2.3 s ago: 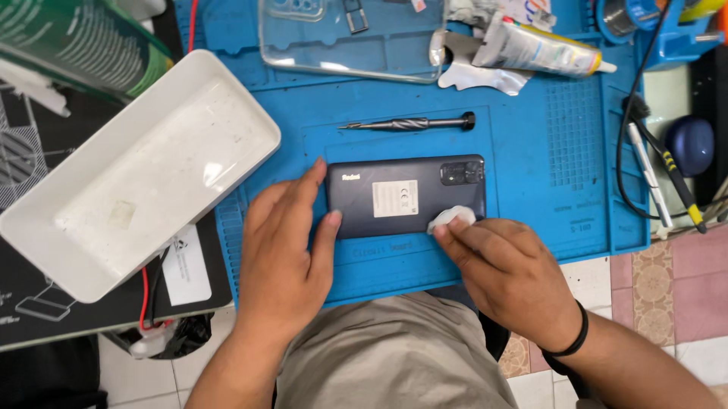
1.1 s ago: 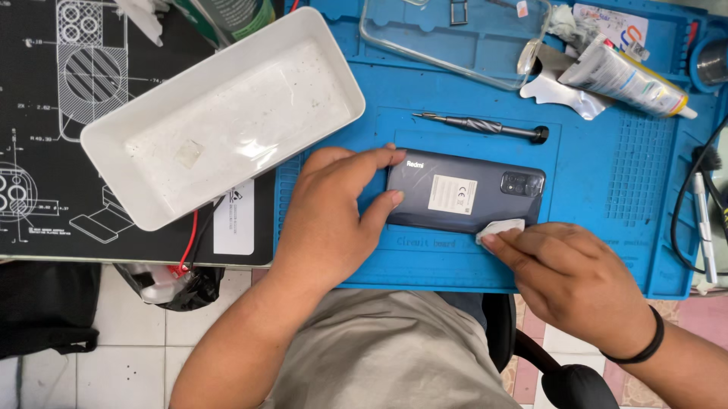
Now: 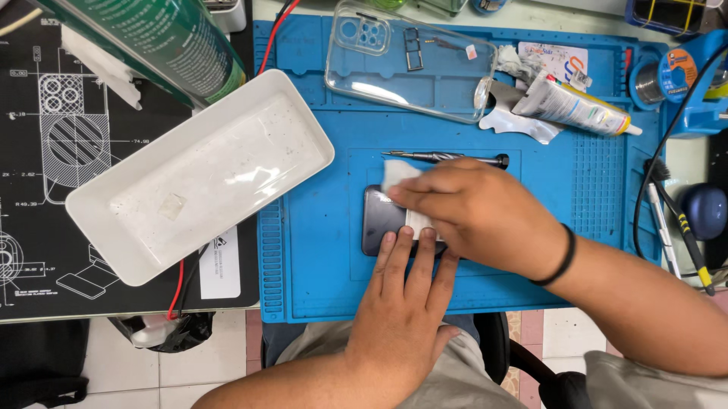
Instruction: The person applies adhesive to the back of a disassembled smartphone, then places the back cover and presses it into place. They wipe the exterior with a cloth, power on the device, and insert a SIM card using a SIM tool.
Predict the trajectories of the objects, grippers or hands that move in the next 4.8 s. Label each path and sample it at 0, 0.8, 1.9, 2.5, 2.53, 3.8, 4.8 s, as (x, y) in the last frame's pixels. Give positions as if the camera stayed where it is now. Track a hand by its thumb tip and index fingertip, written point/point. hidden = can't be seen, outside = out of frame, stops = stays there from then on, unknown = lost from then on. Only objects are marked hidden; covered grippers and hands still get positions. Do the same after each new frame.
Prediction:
dark blue Redmi smartphone: (432, 224) (430, 219) (497, 236) (443, 202) (441, 202) (449, 217) (443, 208)
crumpled white wipe: (403, 182) (372, 184) (592, 214) stops
left hand: (460, 336)/(451, 248) outside/(499, 380) (461, 282)/(475, 227) (380, 202)/(447, 192) (378, 202)/(446, 192) (397, 226)/(450, 214) (387, 211)/(454, 204)
right hand: (431, 208)/(398, 194) (395, 240)/(357, 222) (583, 250)/(593, 194) (458, 246)/(489, 197) (458, 247)/(487, 197) (456, 263)/(498, 210) (469, 282)/(497, 214)

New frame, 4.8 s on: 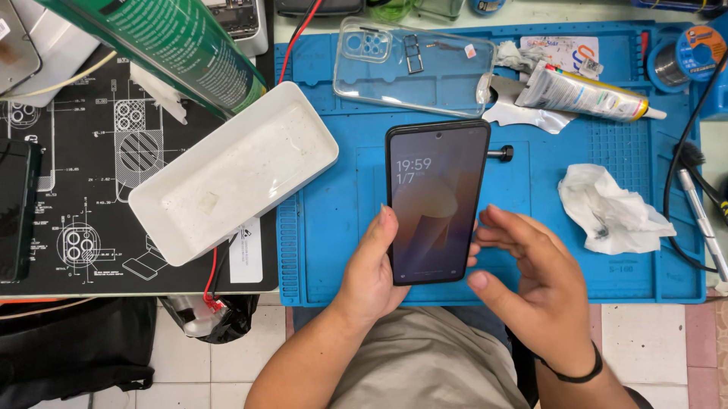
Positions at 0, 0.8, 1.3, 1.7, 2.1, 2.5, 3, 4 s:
dark blue Redmi smartphone: (436, 202) (443, 206) (432, 197) (430, 198) (430, 201) (412, 192) (425, 207) (455, 226)
silver and yellow adhesive tube: (588, 95) (588, 95) (588, 95) (588, 95) (588, 95) (588, 95) (616, 95) (537, 117)
left hand: (382, 205)/(453, 200) (389, 210)/(448, 209) (381, 204)/(431, 193) (382, 206)/(429, 192) (385, 209)/(428, 193) (421, 221)/(422, 187) (435, 235)/(443, 209) (447, 251)/(464, 241)
right hand: (468, 275)/(493, 208) (438, 268)/(447, 221) (466, 250)/(465, 207) (464, 248)/(481, 200) (471, 258)/(479, 203) (616, 297)/(606, 269) (691, 109)/(697, 89) (469, 72)/(469, 60)

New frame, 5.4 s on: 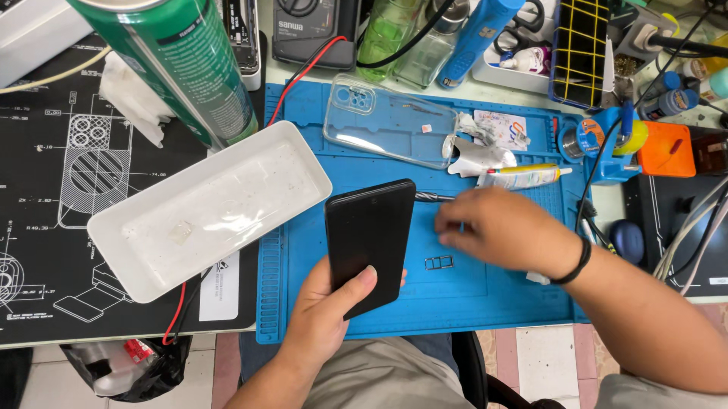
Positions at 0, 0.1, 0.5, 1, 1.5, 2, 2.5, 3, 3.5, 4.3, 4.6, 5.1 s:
dark blue Redmi smartphone: (369, 247) (371, 248) (371, 247) (367, 242) (366, 242) (369, 242) (367, 240) (369, 246) (398, 249) (419, 291) (422, 292) (419, 283)
tiny white and red SIM card: (427, 128) (427, 128) (428, 165) (430, 215) (432, 268) (428, 270) (424, 267) (426, 269) hidden hidden hidden hidden
left hand: (369, 271)/(383, 255) (369, 273)/(385, 256) (370, 271)/(387, 254) (369, 266)/(380, 248) (369, 268)/(378, 248) (372, 268)/(379, 250) (373, 267)/(386, 250) (368, 289)/(381, 244) (401, 316)/(397, 229) (399, 344)/(434, 277) (394, 344)/(430, 281) (390, 327)/(420, 265)
right hand: (445, 243)/(443, 233) (443, 180)/(441, 170) (428, 138)/(430, 128) (453, 271)/(434, 268) (434, 273)/(435, 264) (438, 298)/(429, 267) (407, 302)/(429, 268) (428, 276)/(433, 265) (428, 275)/(435, 266) (481, 335)/(473, 323) (492, 322)/(438, 304) (457, 280)/(439, 240)

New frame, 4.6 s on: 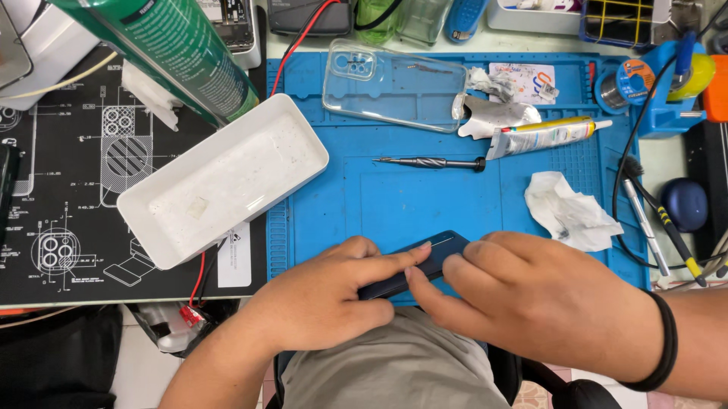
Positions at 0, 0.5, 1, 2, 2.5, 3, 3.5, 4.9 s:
dark blue Redmi smartphone: (415, 265) (410, 255) (400, 227) (401, 236) (395, 239) stops
thin dark side-button strip: (420, 67) (420, 67) (420, 67) (428, 182) (434, 256) (453, 288) (461, 299) (543, 277)
left hand: (383, 316)/(426, 253) (379, 298)/(416, 237) (399, 275)/(409, 219) (401, 285)/(397, 231) (423, 303)/(393, 238) (460, 322)/(453, 256) (469, 335)/(460, 269) (428, 287)/(412, 214)
right hand: (488, 297)/(424, 275) (451, 252)/(422, 208) (395, 110)/(395, 97) (371, 120)/(366, 70) (447, 253)/(422, 182) (465, 282)/(430, 213) (476, 295)/(444, 229) (552, 290)/(543, 274)

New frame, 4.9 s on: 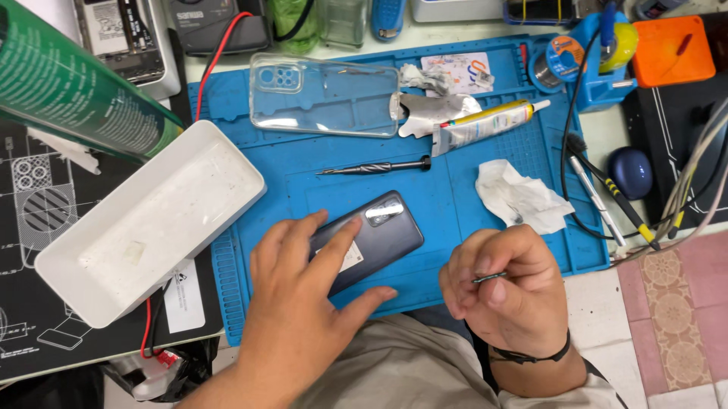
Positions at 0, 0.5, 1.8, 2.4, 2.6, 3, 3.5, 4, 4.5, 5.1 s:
dark blue Redmi smartphone: (358, 244) (360, 242) (353, 231) (324, 252) (323, 262) (325, 268) (326, 270) (338, 270) (360, 272) (371, 274)
thin dark side-button strip: (489, 277) (531, 263) (446, 246) (401, 335) (401, 355) (400, 357) (398, 357) (414, 326) (442, 321) (442, 311)
left hand: (384, 298)/(353, 225) (369, 289)/(364, 220) (376, 260)/(401, 218) (320, 288)/(329, 216) (312, 315)/(335, 223) (310, 327)/(339, 227) (310, 331)/(342, 238) (328, 332)/(351, 230) (356, 336)/(367, 227) (374, 343)/(377, 234)
right hand: (501, 289)/(493, 271) (539, 273)/(528, 258) (450, 253)/(451, 242) (407, 339)/(404, 326) (403, 363)/(401, 343) (403, 361)/(399, 343) (402, 362)/(399, 344) (418, 334)/(414, 319) (441, 331)/(441, 310) (444, 321)/(443, 299)

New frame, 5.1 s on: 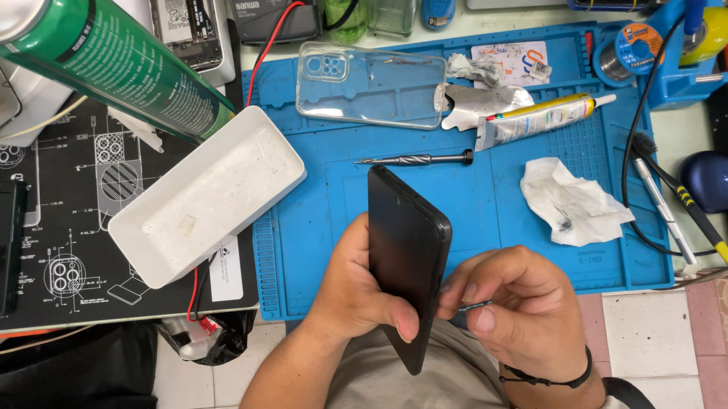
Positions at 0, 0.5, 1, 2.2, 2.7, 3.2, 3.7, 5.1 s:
dark blue Redmi smartphone: (407, 264) (414, 267) (418, 270) (405, 269) (411, 266) (384, 269) (383, 297) (397, 268)
thin dark side-button strip: (474, 306) (480, 317) (482, 325) (474, 317) (477, 310) (480, 307) (459, 296) (473, 303)
left hand: (401, 327)/(415, 224) (415, 339)/(421, 231) (426, 346)/(414, 238) (424, 341)/(404, 240) (434, 338)/(413, 251) (395, 340)/(393, 238) (377, 388)/(414, 291) (409, 327)/(398, 234)
right hand: (477, 317)/(478, 295) (475, 327)/(486, 312) (475, 339)/(492, 321) (468, 327)/(481, 309) (474, 321)/(486, 302) (491, 314)/(486, 303) (467, 301)/(464, 298) (479, 312)/(478, 301)

